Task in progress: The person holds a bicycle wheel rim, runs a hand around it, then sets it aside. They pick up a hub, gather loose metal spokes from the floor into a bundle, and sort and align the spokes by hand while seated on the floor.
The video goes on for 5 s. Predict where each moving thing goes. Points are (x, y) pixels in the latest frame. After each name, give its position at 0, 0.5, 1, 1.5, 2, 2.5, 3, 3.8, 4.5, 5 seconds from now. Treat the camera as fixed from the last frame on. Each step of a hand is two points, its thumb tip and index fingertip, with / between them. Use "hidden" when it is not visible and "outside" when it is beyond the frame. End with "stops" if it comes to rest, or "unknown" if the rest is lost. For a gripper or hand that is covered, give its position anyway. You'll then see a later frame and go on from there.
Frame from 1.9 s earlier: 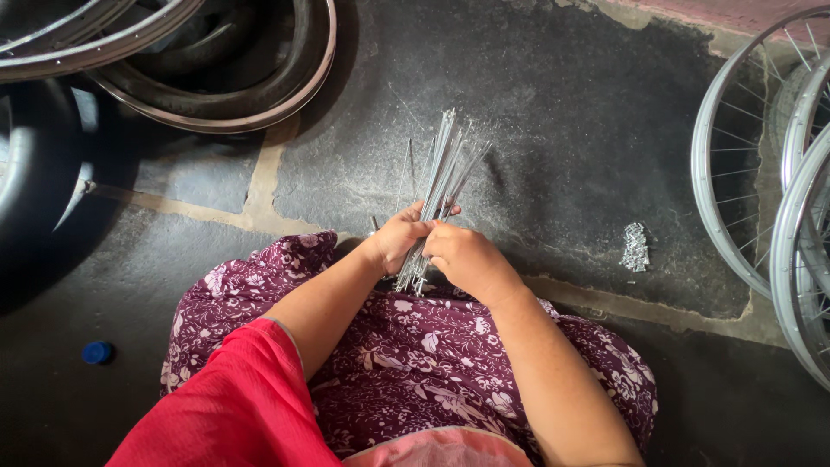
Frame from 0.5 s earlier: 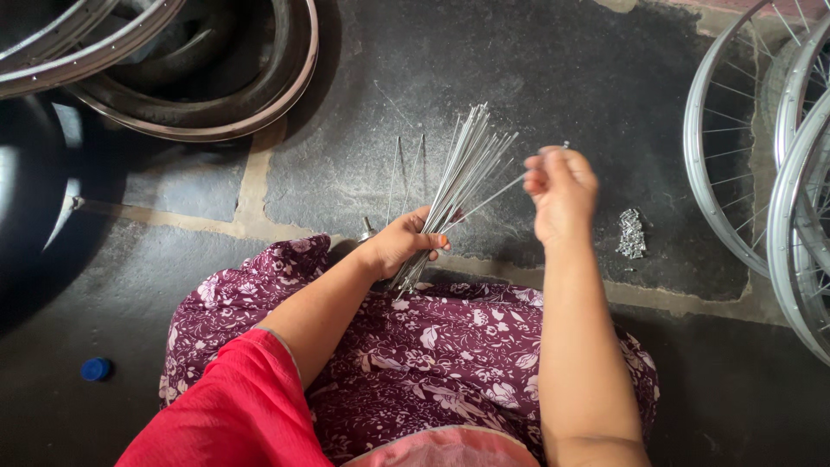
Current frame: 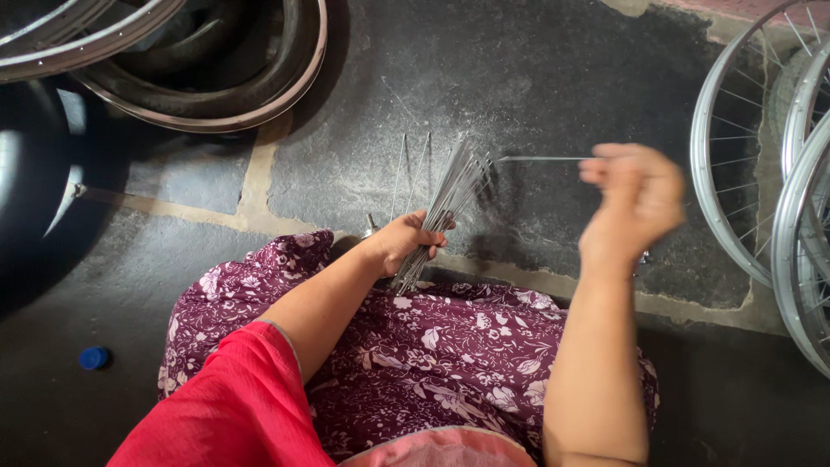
bundle of metal spokes: (441, 211) (440, 209) (463, 194) (474, 188) (475, 187) (470, 176) (444, 170) (447, 176) (445, 173) (446, 180)
left hand: (441, 237)/(449, 224) (440, 234)/(446, 220) (441, 242)/(448, 211) (436, 229)/(452, 205) (450, 233)/(440, 201) (454, 228)/(467, 221) (448, 223)/(450, 213) (450, 225)/(447, 217) (448, 214)/(449, 216) (450, 218)/(454, 218)
right hand: (628, 157)/(621, 153) (411, 271)/(406, 266) (498, 174)/(510, 166) (451, 193)/(448, 190) (472, 178)/(462, 177) (488, 170)/(498, 155) (491, 169)/(503, 176) (485, 170)/(499, 178) (492, 165)/(496, 166) (450, 195)/(456, 189)

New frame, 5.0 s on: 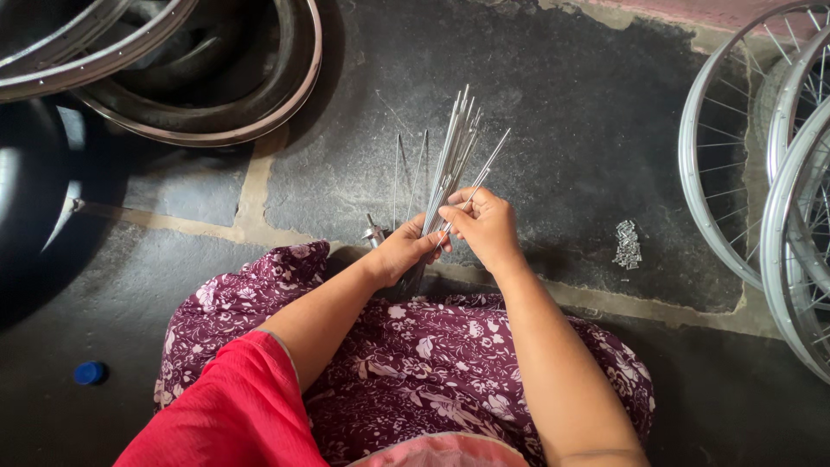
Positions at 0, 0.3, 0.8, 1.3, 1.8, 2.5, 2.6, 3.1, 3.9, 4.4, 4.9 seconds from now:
bundle of metal spokes: (440, 195) (443, 195) (434, 195) (417, 189) (414, 189) (412, 191) (411, 191) (407, 190) stops
single metal spoke: hidden hidden (464, 218) (459, 217) (453, 216) (457, 215) (458, 213) (460, 209) (460, 206) (469, 198) (586, 192)
left hand: (444, 232)/(448, 232) (450, 236)/(453, 227) (442, 231)/(443, 225) (435, 224)/(434, 214) (436, 223)/(431, 214) (437, 232)/(427, 216) (436, 229)/(427, 213) (433, 221)/(428, 211) (437, 227)/(430, 212) (434, 220)/(426, 209) (419, 204)/(418, 201)
right hand: (444, 210)/(449, 203) (440, 208)/(444, 212) (459, 199)/(460, 201) (454, 200)/(461, 199) (443, 206)/(446, 204) (453, 201)/(457, 198) (456, 199)/(460, 198) (461, 196)/(464, 194) (458, 194)/(471, 193) (471, 186)/(476, 182) (595, 184)/(603, 180)

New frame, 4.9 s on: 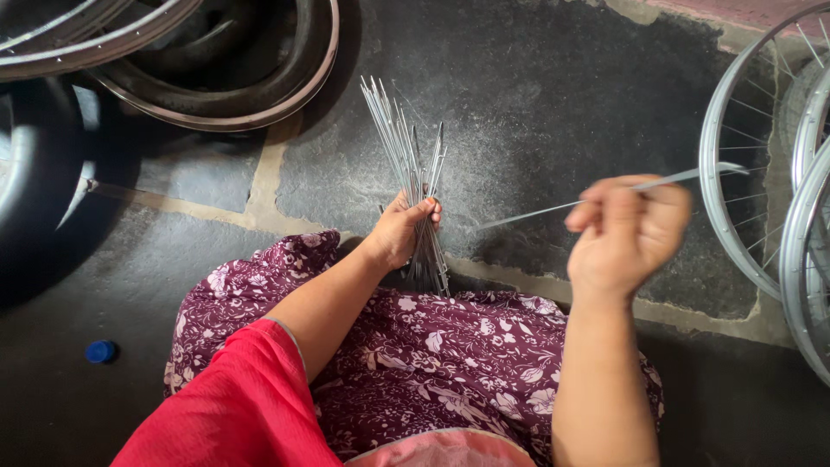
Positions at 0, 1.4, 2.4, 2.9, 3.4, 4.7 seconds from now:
bundle of metal spokes: (412, 184) (440, 188) (453, 200) (441, 193) (430, 187) (458, 198)
single metal spoke: hidden hidden (537, 196) (594, 157) (473, 203) hidden
left hand: (431, 201)/(429, 197) (458, 221)/(460, 222) (464, 246)/(476, 230) (455, 223)/(456, 221) (446, 210)/(449, 211) (462, 238)/(472, 218)
right hand: (620, 188)/(629, 185) (472, 190)/(484, 173) (620, 147)/(615, 149) (607, 149)/(607, 146) (468, 223)/(458, 218) (449, 199)/(461, 169)

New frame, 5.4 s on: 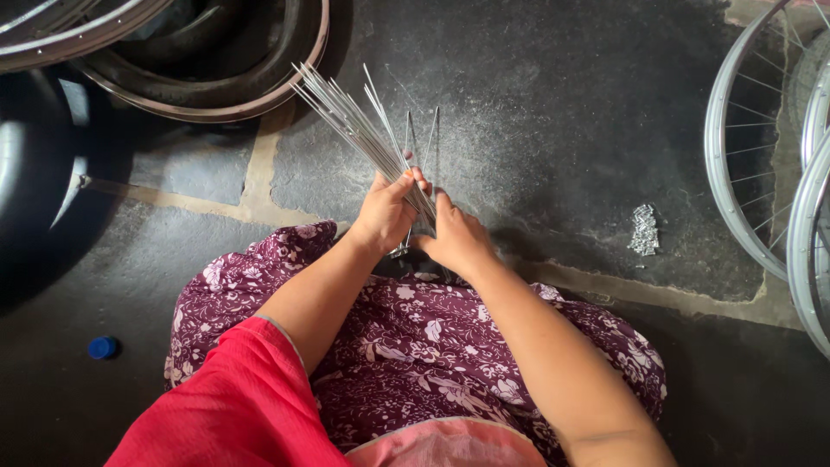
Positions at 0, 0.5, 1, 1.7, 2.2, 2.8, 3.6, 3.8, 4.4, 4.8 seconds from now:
bundle of metal spokes: (380, 153) (408, 140) (466, 212) (474, 166) (506, 165) (486, 163) (379, 136) (404, 139) (478, 166) (489, 170)
left hand: (409, 172)/(409, 156) (430, 181)/(439, 172) (476, 234)/(479, 222) (447, 212)/(458, 174) (453, 229)/(468, 234) (453, 230)/(463, 209) (408, 159)/(407, 159) (429, 179)/(432, 171) (458, 232)/(465, 225) (459, 231)/(468, 224)
right hand: (418, 241)/(442, 198) (414, 235)/(411, 236) (431, 215)/(429, 203) (433, 204)/(428, 209) (459, 196)/(448, 190) (448, 187)/(441, 187) (416, 257)/(435, 251) (417, 248)/(445, 248) (493, 166)/(493, 157) (483, 173)/(491, 165)

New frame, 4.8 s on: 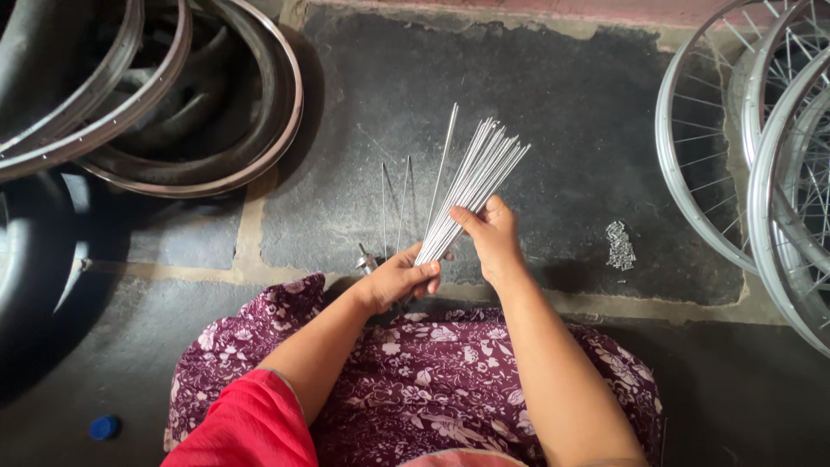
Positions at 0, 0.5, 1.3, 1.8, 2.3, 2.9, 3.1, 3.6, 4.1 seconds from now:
bundle of metal spokes: (459, 208) (448, 207) (441, 206) (451, 214) (444, 211) (420, 200) (421, 201) stops
left hand: (439, 267)/(448, 259) (435, 265)/(436, 255) (434, 269)/(439, 246) (438, 283)/(445, 265) (437, 275)/(443, 251) (424, 247)/(428, 230) (425, 248)/(430, 229) (428, 247)/(434, 229) (429, 258)/(435, 235)
right hand: (454, 211)/(461, 203) (469, 199)/(462, 198) (481, 194)/(482, 191) (553, 181)/(558, 167) (611, 173)/(613, 175) (404, 292)/(404, 286) (407, 306)/(407, 300) (406, 282)/(408, 269) (469, 214)/(475, 205)

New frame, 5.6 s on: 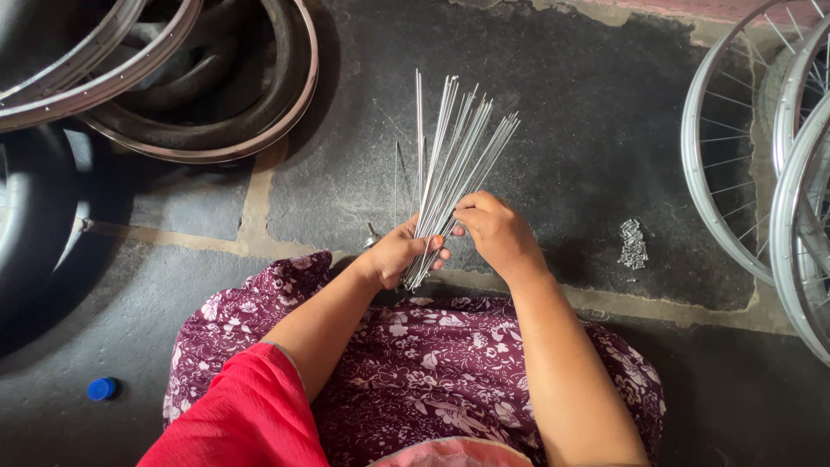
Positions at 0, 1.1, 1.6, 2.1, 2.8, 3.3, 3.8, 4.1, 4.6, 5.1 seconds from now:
bundle of metal spokes: (444, 192) (484, 226) (453, 210) (439, 221) (466, 190) (480, 192) (460, 202) (453, 195) (442, 190) (445, 198)
left hand: (441, 239)/(447, 220) (445, 290)/(474, 253) (444, 263)/(455, 229) (429, 253)/(426, 233) (444, 250)/(443, 221) (435, 247)/(444, 210) (456, 255)/(465, 253) (456, 251)/(458, 239) (446, 231)/(444, 235) (455, 243)/(453, 236)
right hand: (463, 218)/(455, 212) (579, 169)/(579, 167) (708, 166)/(703, 172) (427, 278)/(421, 272) (507, 186)/(530, 158) (461, 207)/(462, 192) (459, 206)/(451, 202) (466, 198)/(466, 193) (474, 189)/(468, 190) (532, 169)/(595, 148)

